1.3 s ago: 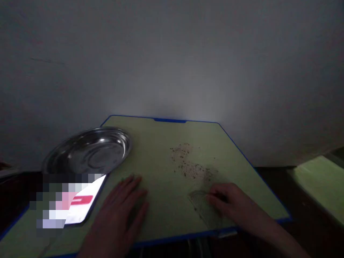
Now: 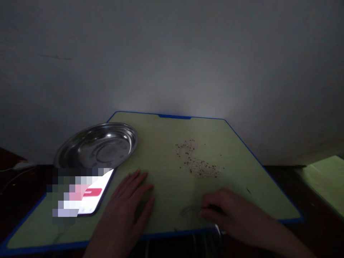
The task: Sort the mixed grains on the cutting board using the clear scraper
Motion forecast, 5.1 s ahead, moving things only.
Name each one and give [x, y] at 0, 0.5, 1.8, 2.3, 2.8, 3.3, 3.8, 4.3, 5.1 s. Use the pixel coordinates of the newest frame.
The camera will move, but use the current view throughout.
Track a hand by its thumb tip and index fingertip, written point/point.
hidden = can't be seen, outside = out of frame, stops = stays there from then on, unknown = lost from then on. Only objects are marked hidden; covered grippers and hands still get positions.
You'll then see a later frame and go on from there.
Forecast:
clear plastic protractor scraper: [198, 219] [178, 217] [192, 183] [204, 145] [194, 151] [204, 164] [197, 179] [191, 139] [192, 176]
pile of mixed grains: [196, 162] [196, 162] [196, 162] [196, 162] [185, 152] [190, 166] [192, 166] [194, 154] [195, 162]
right hand: [202, 213]/[210, 225] [177, 205]/[178, 212] [193, 175]/[193, 182] [206, 137]/[205, 142] [191, 149]/[190, 153] [210, 164]/[205, 168] [198, 173]/[194, 178] [193, 135]/[190, 138] [200, 174]/[191, 176]

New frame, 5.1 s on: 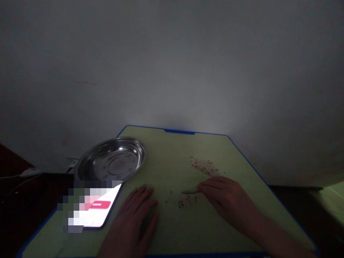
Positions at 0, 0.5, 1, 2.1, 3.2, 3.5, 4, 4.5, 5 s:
clear plastic protractor scraper: [197, 193] [199, 217] [201, 177] [206, 191] [194, 221] [192, 187] [184, 156] [176, 183] [203, 198]
pile of mixed grains: [200, 178] [203, 182] [198, 174] [203, 176] [205, 176] [203, 168] [206, 177] stops
left hand: [156, 215]/[158, 202] [154, 211]/[155, 195] [151, 212]/[154, 198] [152, 210]/[155, 197] [150, 212]/[155, 198] [149, 213]/[153, 199] [148, 212]/[153, 198] [147, 212]/[152, 197] [150, 210]/[153, 197]
right hand: [205, 191]/[196, 193] [203, 210]/[196, 216] [204, 172]/[198, 173] [213, 187]/[205, 186] [200, 214]/[193, 214] [197, 184]/[191, 183] [186, 153]/[182, 155] [183, 181]/[179, 185] [211, 197]/[205, 201]

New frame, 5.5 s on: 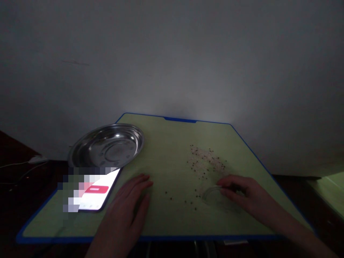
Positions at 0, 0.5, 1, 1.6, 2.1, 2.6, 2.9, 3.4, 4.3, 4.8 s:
clear plastic protractor scraper: [218, 196] [211, 211] [198, 217] [194, 227] [195, 217] [205, 193] [210, 172] [191, 154] [185, 155] [178, 154]
right hand: [222, 188]/[216, 189] [213, 201]/[207, 202] [204, 204]/[197, 205] [198, 217]/[190, 222] [206, 211]/[198, 209] [212, 187]/[202, 184] [216, 167]/[208, 164] [195, 148]/[189, 145] [187, 148]/[183, 146] [181, 147]/[176, 145]

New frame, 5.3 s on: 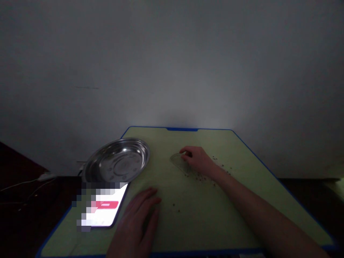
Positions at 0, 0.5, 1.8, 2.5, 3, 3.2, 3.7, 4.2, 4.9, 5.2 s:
clear plastic protractor scraper: [181, 163] [181, 165] [179, 208] [202, 209] [203, 215] [202, 221] [203, 238] [200, 234] [199, 234] [193, 235]
right hand: [183, 156]/[179, 154] [183, 158]/[178, 156] [178, 198]/[171, 199] [198, 199]/[194, 200] [202, 205]/[197, 205] [201, 210]/[195, 210] [203, 224]/[197, 225] [198, 223]/[193, 223] [197, 224]/[192, 226] [193, 227]/[186, 229]

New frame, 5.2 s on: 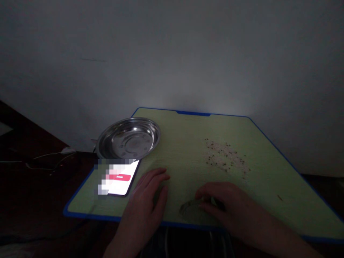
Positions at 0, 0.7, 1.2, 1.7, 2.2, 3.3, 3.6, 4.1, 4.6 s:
clear plastic protractor scraper: [200, 211] [216, 185] [194, 196] [206, 195] [205, 199] [200, 201] [204, 186] [187, 204] [196, 211]
right hand: [201, 204]/[194, 205] [218, 175]/[211, 174] [196, 186]/[189, 186] [204, 185]/[199, 188] [203, 189]/[197, 192] [197, 190]/[191, 193] [205, 178]/[199, 179] [187, 190]/[181, 194] [194, 195]/[188, 201]

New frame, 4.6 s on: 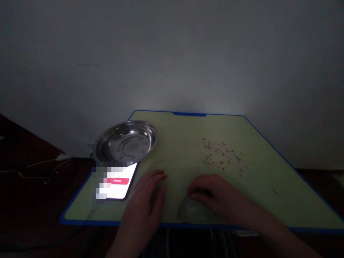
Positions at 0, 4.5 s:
clear plastic protractor scraper: [195, 211] [205, 161]
pile of mixed grains: [221, 156] [209, 162]
right hand: [192, 195]/[187, 201] [207, 153]/[209, 158]

